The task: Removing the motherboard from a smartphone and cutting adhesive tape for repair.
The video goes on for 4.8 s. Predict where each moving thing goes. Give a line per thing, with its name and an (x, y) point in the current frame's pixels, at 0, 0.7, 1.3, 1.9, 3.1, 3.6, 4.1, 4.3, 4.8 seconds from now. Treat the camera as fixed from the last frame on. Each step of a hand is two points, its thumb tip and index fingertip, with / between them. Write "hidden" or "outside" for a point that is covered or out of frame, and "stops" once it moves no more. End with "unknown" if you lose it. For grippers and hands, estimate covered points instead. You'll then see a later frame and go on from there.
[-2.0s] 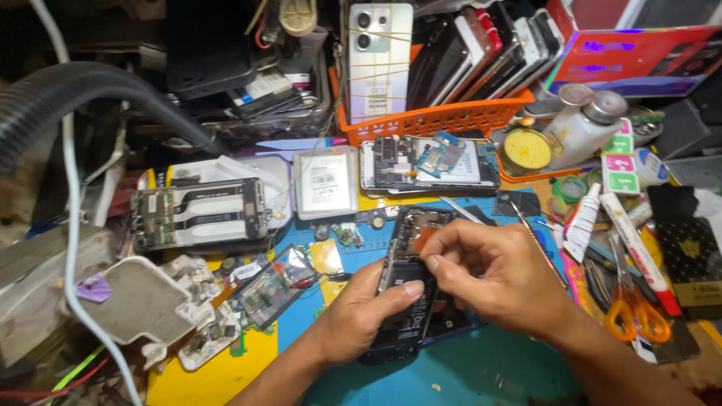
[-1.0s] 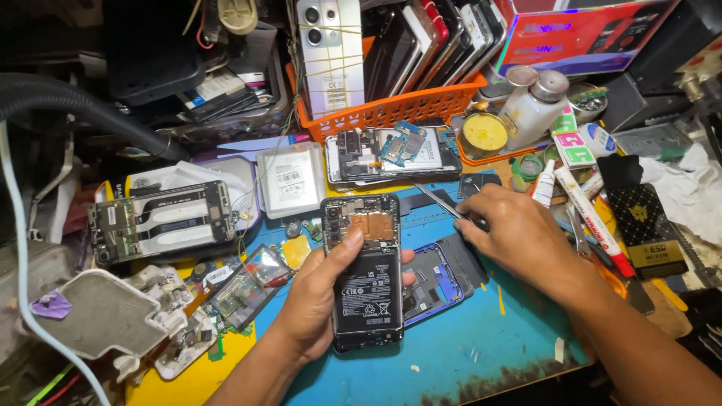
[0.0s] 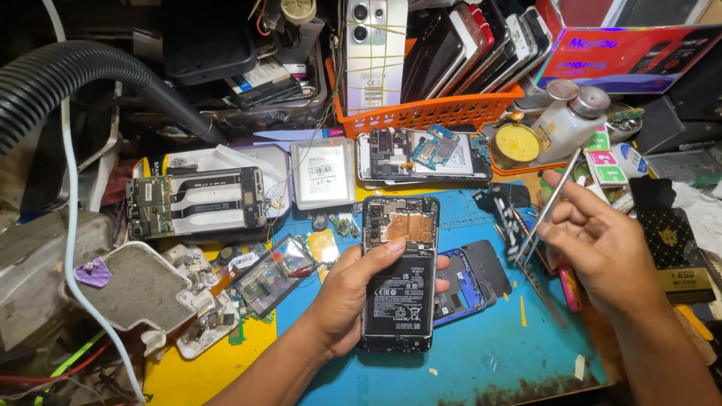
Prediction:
opened black smartphone with battery: (399, 274) (411, 285) (414, 288) (416, 294) (411, 286) (415, 292) (418, 297) (419, 299) (413, 291)
motherboard with copper foil: (405, 224) (419, 236) (423, 239) (426, 244) (428, 251) (435, 261) (440, 268) (440, 270) (433, 255)
metal tweezers: (549, 205) (574, 246) (564, 270) (538, 230) (571, 167) (545, 167) (558, 177) (564, 188) (579, 186)
left hand: (405, 243)/(429, 257) (416, 254)/(442, 272) (420, 258)/(441, 272) (418, 260)/(453, 271) (381, 240)/(446, 260) (390, 250)/(450, 268) (395, 255)/(454, 283) (395, 252)/(455, 283) (388, 242)/(456, 265)
right hand: (541, 229)/(548, 173) (512, 250)/(549, 236) (502, 262)/(536, 254) (513, 245)/(531, 224) (536, 175)/(526, 164) (507, 181)/(495, 173) (519, 194)/(502, 185) (520, 207)/(506, 194) (552, 196)/(516, 177)

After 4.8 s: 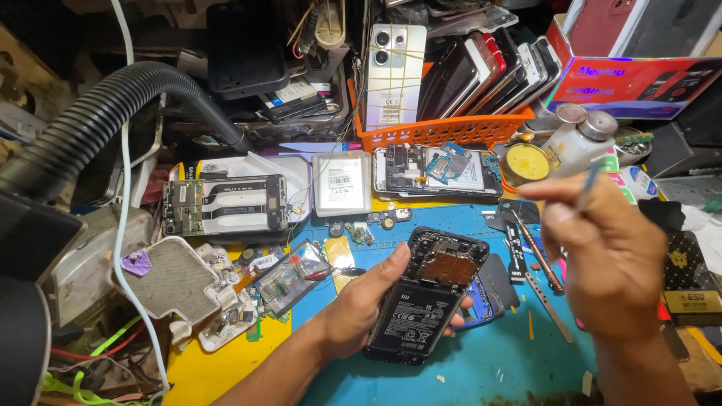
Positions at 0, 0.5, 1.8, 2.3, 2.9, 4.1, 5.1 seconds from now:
opened black smartphone with battery: (426, 295) (415, 276) (394, 268) (383, 252) (415, 291) (419, 302) (421, 307)
motherboard with copper foil: (446, 263) (443, 268) (423, 260) (425, 258) (423, 258) (428, 252) (429, 255)
metal tweezers: (583, 200) (522, 315) (522, 298) (515, 305) (512, 285) (548, 264) (558, 285)
left hand: (404, 248)/(467, 273) (405, 261)/(454, 259) (447, 320)/(376, 205) (443, 309)/(394, 198) (407, 257)/(444, 243) (411, 252)/(466, 265) (428, 268)/(470, 304)
right hand: (559, 210)/(526, 192) (484, 264)/(487, 248) (459, 294)/(451, 256) (452, 300)/(450, 261) (440, 265)/(431, 239) (506, 269)/(527, 249) (507, 285)/(539, 263)

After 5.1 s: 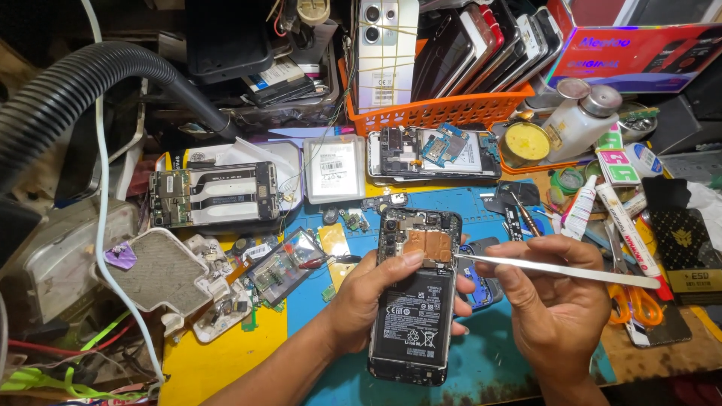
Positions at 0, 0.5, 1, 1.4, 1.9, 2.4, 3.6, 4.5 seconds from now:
motherboard with copper foil: (423, 241) (426, 245) (429, 247) stops
metal tweezers: (557, 270) (560, 283) (564, 286) (562, 295) (546, 283) (550, 301) (552, 290) (565, 297)
left hand: (421, 255)/(466, 290) (421, 255)/(469, 295) (422, 258)/(468, 300) (423, 258)/(469, 302) (422, 260)/(470, 299) (422, 260)/(467, 298) (432, 265)/(464, 289) (426, 262)/(463, 296)
right hand: (504, 270)/(537, 247) (493, 281)/(528, 259) (490, 282)/(527, 269) (491, 286)/(524, 271) (488, 283)/(512, 271) (490, 287)/(515, 278) (490, 290)/(509, 279) (510, 284)/(521, 275)

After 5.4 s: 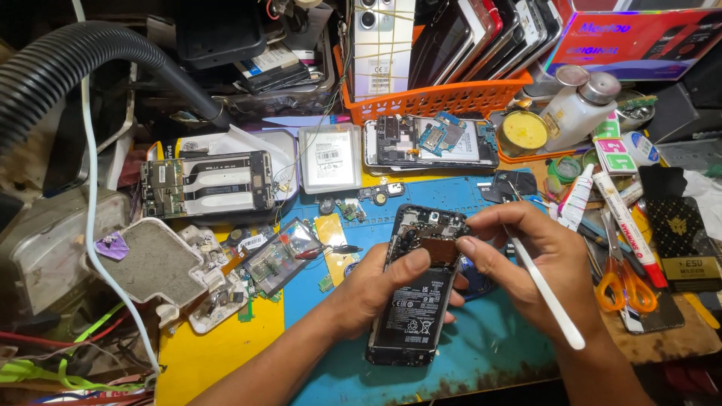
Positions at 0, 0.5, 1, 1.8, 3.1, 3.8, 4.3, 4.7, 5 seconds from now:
opened black smartphone with battery: (415, 288) (412, 282) (396, 261) (401, 269) (411, 270) (401, 262) stops
motherboard with copper foil: (431, 244) (459, 228) (488, 250) (460, 274) (454, 279) stops
metal tweezers: (540, 282) (594, 281) (535, 321) (520, 300) (504, 310) (495, 311) (505, 312) (500, 319) (507, 322)
left hand: (424, 258)/(457, 256) (384, 214)/(457, 249) (381, 201)/(419, 225) (428, 255)/(388, 184) (449, 304)/(436, 234) (445, 319)/(439, 265) stops
right hand: (465, 243)/(475, 227) (501, 231)/(512, 213) (493, 269)/(499, 263) (479, 322)/(478, 238) (467, 309)/(464, 262) (465, 308)/(468, 279) (477, 290)/(463, 264) (477, 292)/(470, 286) (482, 293)/(474, 288)

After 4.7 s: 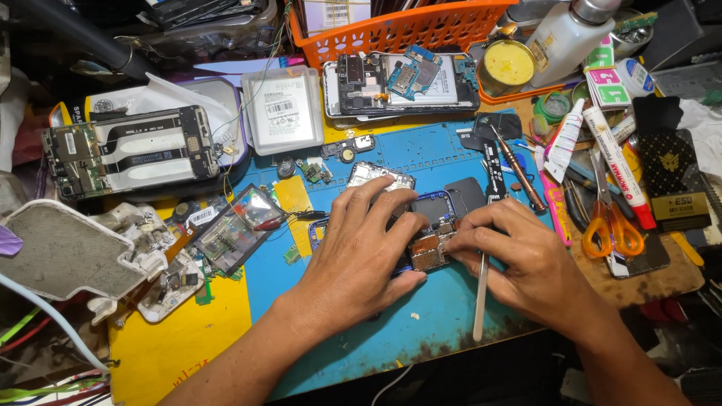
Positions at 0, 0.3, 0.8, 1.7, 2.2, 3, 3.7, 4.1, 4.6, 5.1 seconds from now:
motherboard with copper foil: (432, 247) (434, 245) (437, 242) (446, 236) (448, 236) (444, 238) (440, 235) (444, 227) (452, 250) (455, 252)
metal tweezers: (483, 282) (490, 284) (490, 270) (521, 247) (546, 261) (545, 270) (530, 296) (557, 271) (561, 313) (560, 272)
left hand: (421, 281)/(420, 225) (420, 282)/(419, 225) (419, 280)/(422, 224) (438, 273)/(432, 221) (440, 273)/(432, 218) (429, 272)/(427, 215) (436, 270)/(433, 210) (429, 262)/(432, 209) (414, 244)/(426, 241) (417, 255)/(425, 246)
right hand: (458, 254)/(450, 248) (464, 254)/(455, 250) (461, 253)/(460, 206) (475, 232)/(478, 180) (465, 235)/(465, 181) (475, 240)/(468, 205) (477, 243)/(473, 223) (497, 224)/(489, 205) (494, 262)/(489, 250) (525, 243)/(533, 202)

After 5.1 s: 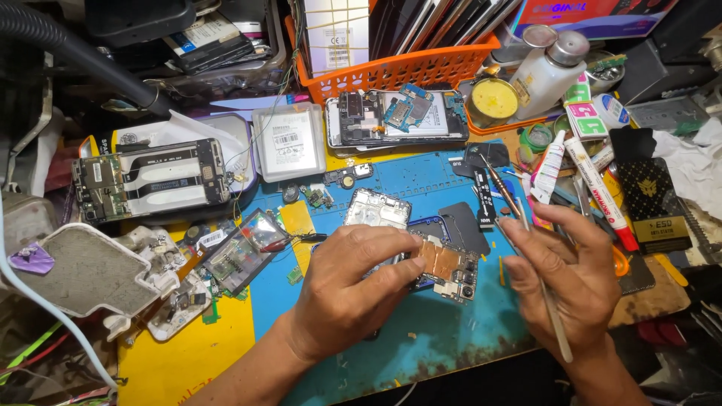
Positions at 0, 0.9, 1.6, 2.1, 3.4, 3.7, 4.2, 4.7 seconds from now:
motherboard with copper foil: (447, 268) (427, 233) (424, 236) (425, 240) (429, 242) stops
metal tweezers: (544, 288) (560, 237) (527, 233) (515, 259) (489, 281) stops
left hand: (412, 271)/(418, 263) (405, 242)/(390, 231) (398, 237)/(386, 236) (402, 239)/(386, 230) (415, 253)/(397, 244) stops
right hand: (512, 260)/(517, 224) (576, 281)/(537, 199) (528, 258)/(540, 233) (499, 264)/(491, 244) (463, 273)/(462, 265) (458, 272)/(444, 245) (466, 269)/(454, 246) (473, 270)/(464, 245)

